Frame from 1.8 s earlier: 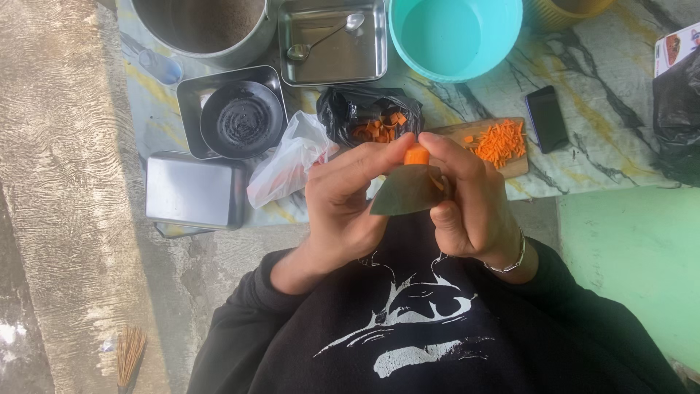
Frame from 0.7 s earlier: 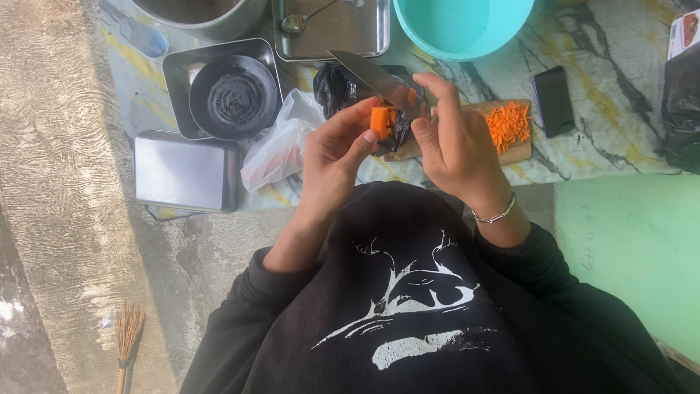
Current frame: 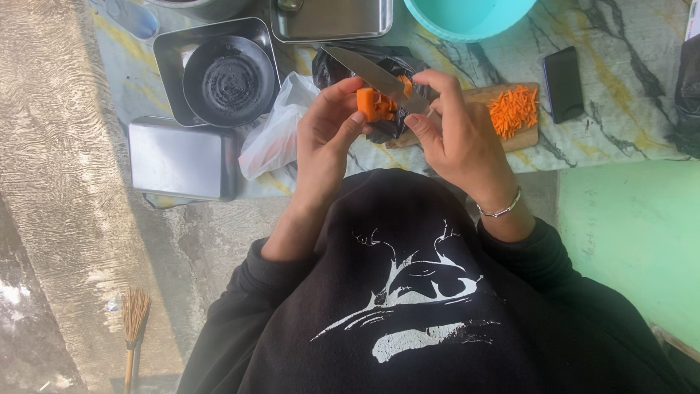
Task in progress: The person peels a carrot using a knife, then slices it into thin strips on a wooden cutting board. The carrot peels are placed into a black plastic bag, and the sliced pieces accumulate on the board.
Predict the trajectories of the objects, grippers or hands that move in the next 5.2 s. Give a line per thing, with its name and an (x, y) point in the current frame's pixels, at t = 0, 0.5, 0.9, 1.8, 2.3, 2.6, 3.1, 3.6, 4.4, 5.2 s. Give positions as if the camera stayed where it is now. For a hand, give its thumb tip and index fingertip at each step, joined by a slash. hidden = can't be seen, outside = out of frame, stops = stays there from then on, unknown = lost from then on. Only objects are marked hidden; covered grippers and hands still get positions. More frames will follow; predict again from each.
kitchen knife: (388, 84) (391, 90) (380, 167) (384, 128) (391, 103) (379, 148) (371, 144) (371, 130) (404, 94) (381, 173)
short carrot piece: (367, 104) (371, 108) (380, 133) (389, 150) (375, 130) (383, 129) (386, 129) (387, 153) (377, 135) (378, 136)
left hand: (363, 114)/(360, 80) (367, 119)/(365, 83) (378, 156)/(372, 110) (390, 164)/(386, 133) (382, 150)/(373, 112) (384, 159)/(378, 121) (389, 163)/(383, 131) (391, 161)/(389, 134) (380, 148)/(378, 119) (368, 140)/(372, 121)
right hand: (405, 113)/(421, 80) (409, 118)/(427, 68) (402, 183)/(396, 104) (407, 152)/(412, 113) (414, 134)/(437, 92) (407, 167)/(402, 107) (394, 164)/(397, 118) (394, 155)/(400, 113) (425, 126)/(434, 88) (404, 193)/(397, 131)

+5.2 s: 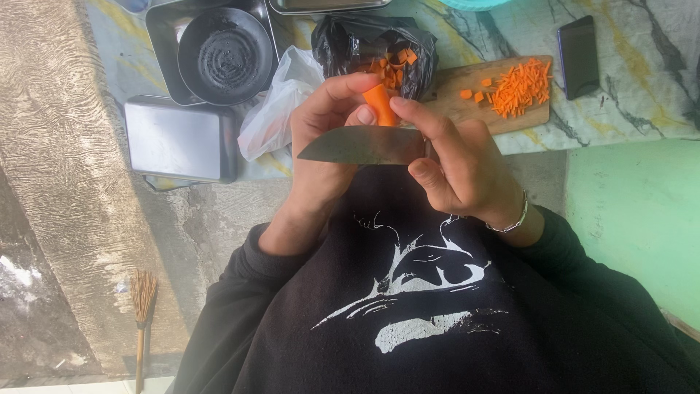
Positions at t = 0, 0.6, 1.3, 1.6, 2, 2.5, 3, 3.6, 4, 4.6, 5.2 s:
kitchen knife: (383, 146) (394, 168) (397, 166) (397, 162) (397, 165) (397, 162) (391, 131) (392, 113) (397, 105) (405, 57) (396, 51)
short carrot piece: (380, 106) (384, 122) (385, 122) (389, 118) (394, 120) (396, 117) (403, 98) (413, 89) (396, 88) (377, 87) (369, 88)
left hand: (369, 111)/(373, 90) (378, 135)/(373, 107) (379, 136)/(377, 108) (386, 159)/(379, 97) (401, 149)/(388, 97) (409, 145)/(392, 93) (391, 115)/(396, 76) (411, 117)/(406, 76) (416, 124)/(416, 95) (375, 101)/(374, 66) (366, 101)/(367, 70)
right hand: (407, 167)/(400, 99) (426, 183)/(406, 121) (428, 181)/(409, 122) (424, 178)/(412, 121) (423, 183)/(419, 111) (422, 175)/(416, 87) (418, 148)/(421, 74) (419, 135)/(430, 71) (425, 129)/(433, 83) (432, 95)/(446, 60) (420, 92)/(427, 58)

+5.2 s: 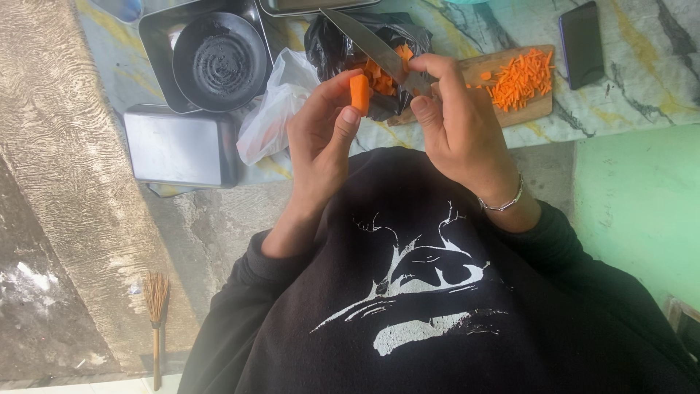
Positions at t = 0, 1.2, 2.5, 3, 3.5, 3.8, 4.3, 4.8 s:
kitchen knife: (385, 57) (391, 67) (374, 147) (368, 145) (364, 125) (382, 97) (380, 102) (369, 147)
short carrot piece: (360, 94) (363, 96) (379, 120) (378, 121) (380, 148) (372, 118) stops
left hand: (357, 109)/(357, 76) (366, 114)/(358, 75) (379, 143)/(374, 93) (385, 146)/(371, 103) (394, 156)/(382, 116) (382, 134)/(370, 94) (379, 139)/(367, 110) (387, 158)/(372, 96)
right hand: (411, 97)/(417, 62) (406, 111)/(428, 76) (402, 164)/(392, 97) (393, 166)/(393, 104) (389, 150)/(400, 105) (413, 133)/(428, 88) (403, 131)/(413, 71) (396, 162)/(383, 103)

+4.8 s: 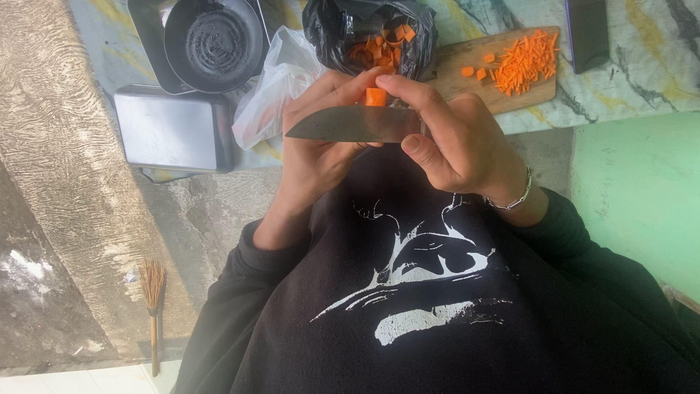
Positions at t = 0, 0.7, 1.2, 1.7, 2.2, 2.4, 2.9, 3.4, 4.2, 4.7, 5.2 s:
kitchen knife: (372, 125) (363, 116) (372, 91) (383, 66) (371, 117) (373, 112) (380, 139) (385, 152) (492, 154) (538, 161) (493, 155)
short carrot piece: (375, 100) (376, 95) (376, 114) (362, 96) (374, 94) (373, 88) (370, 105) (375, 117) (459, 117) (501, 131) (477, 128)
left hand: (390, 137)/(376, 69) (387, 146)/(373, 81) (387, 136)/(378, 89) (385, 128)/(366, 75) (375, 113)/(374, 75) (384, 120)/(378, 73) (379, 131)/(371, 89) (384, 138)/(378, 104) (468, 140)/(456, 103) (516, 154)/(491, 115) (489, 155)/(479, 112)
right hand: (401, 140)/(387, 78) (387, 136)/(393, 80) (398, 116)/(402, 67) (403, 92)/(421, 23) (395, 132)/(388, 70) (395, 130)/(386, 67) (405, 156)/(383, 82) (410, 167)/(389, 100) (531, 163)/(492, 105) (587, 165)/(529, 115) (519, 169)/(497, 107)

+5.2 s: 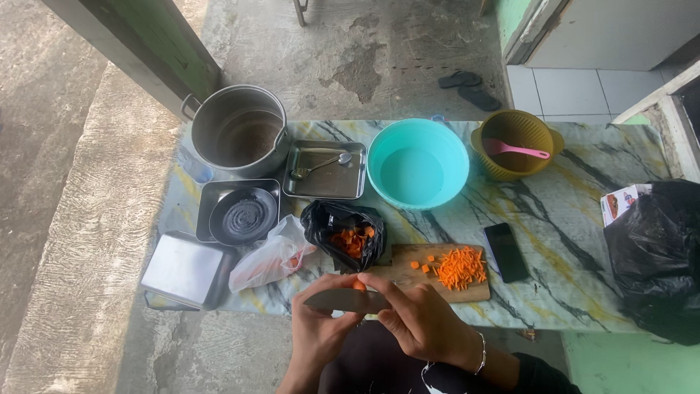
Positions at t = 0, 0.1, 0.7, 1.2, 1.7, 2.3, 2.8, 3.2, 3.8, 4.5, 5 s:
kitchen knife: (359, 301) (350, 301) (305, 284) (296, 286) (316, 272) (336, 269) (332, 244) (340, 226) (332, 237) (334, 240) (361, 340)
short carrot piece: (359, 286) (350, 281) (314, 270) (305, 260) (324, 252) (346, 248) (338, 244) (332, 241) (314, 242) (312, 245) (321, 244)
left hand: (366, 305)/(360, 276) (351, 298)/(347, 269) (310, 292)/(314, 262) (302, 283)/(305, 242) (319, 273)/(321, 238) (342, 265)/(342, 229) (349, 259)/(347, 235) (337, 252)/(334, 224) (317, 248)/(316, 234) (318, 246)/(319, 229) (322, 254)/(325, 233)
right hand: (374, 313)/(363, 272) (364, 310)/(355, 263) (314, 299)/(321, 250) (309, 297)/(321, 241) (330, 286)/(336, 242) (351, 280)/(355, 234) (347, 258)/(356, 228) (355, 246)/(372, 218) (344, 259)/(350, 234) (347, 268)/(358, 236) (346, 340)/(369, 290)

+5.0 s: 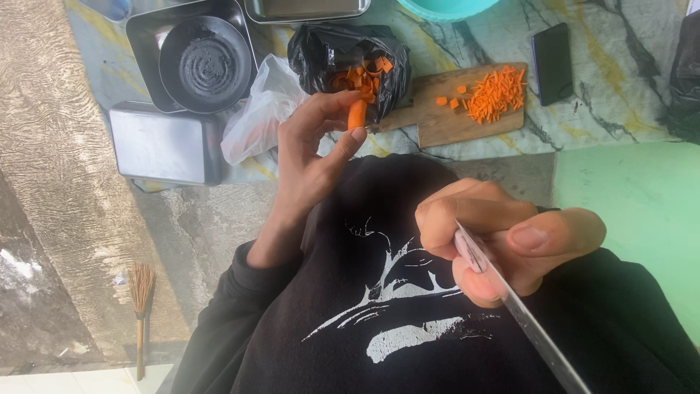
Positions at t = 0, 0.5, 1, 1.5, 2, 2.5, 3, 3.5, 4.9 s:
kitchen knife: (514, 306) (509, 305) (488, 265) (488, 281) (541, 349) (523, 353) (565, 392) outside outside
short carrot piece: (357, 115) (356, 120) (358, 120) (359, 129) (365, 126) stops
left hand: (363, 131)/(359, 96) (361, 137)/(355, 102) (365, 135)/(359, 102) (365, 146)/(361, 114) (370, 142)/(368, 111) (368, 140)/(366, 110) stops
right hand: (473, 290)/(520, 234) (472, 320)/(509, 284) (519, 279)/(472, 259) (520, 267)/(480, 248) (485, 363)/(587, 315) (449, 357)/(553, 307) (426, 342)/(595, 371) (457, 362)/(515, 393) (626, 391)/(540, 374)

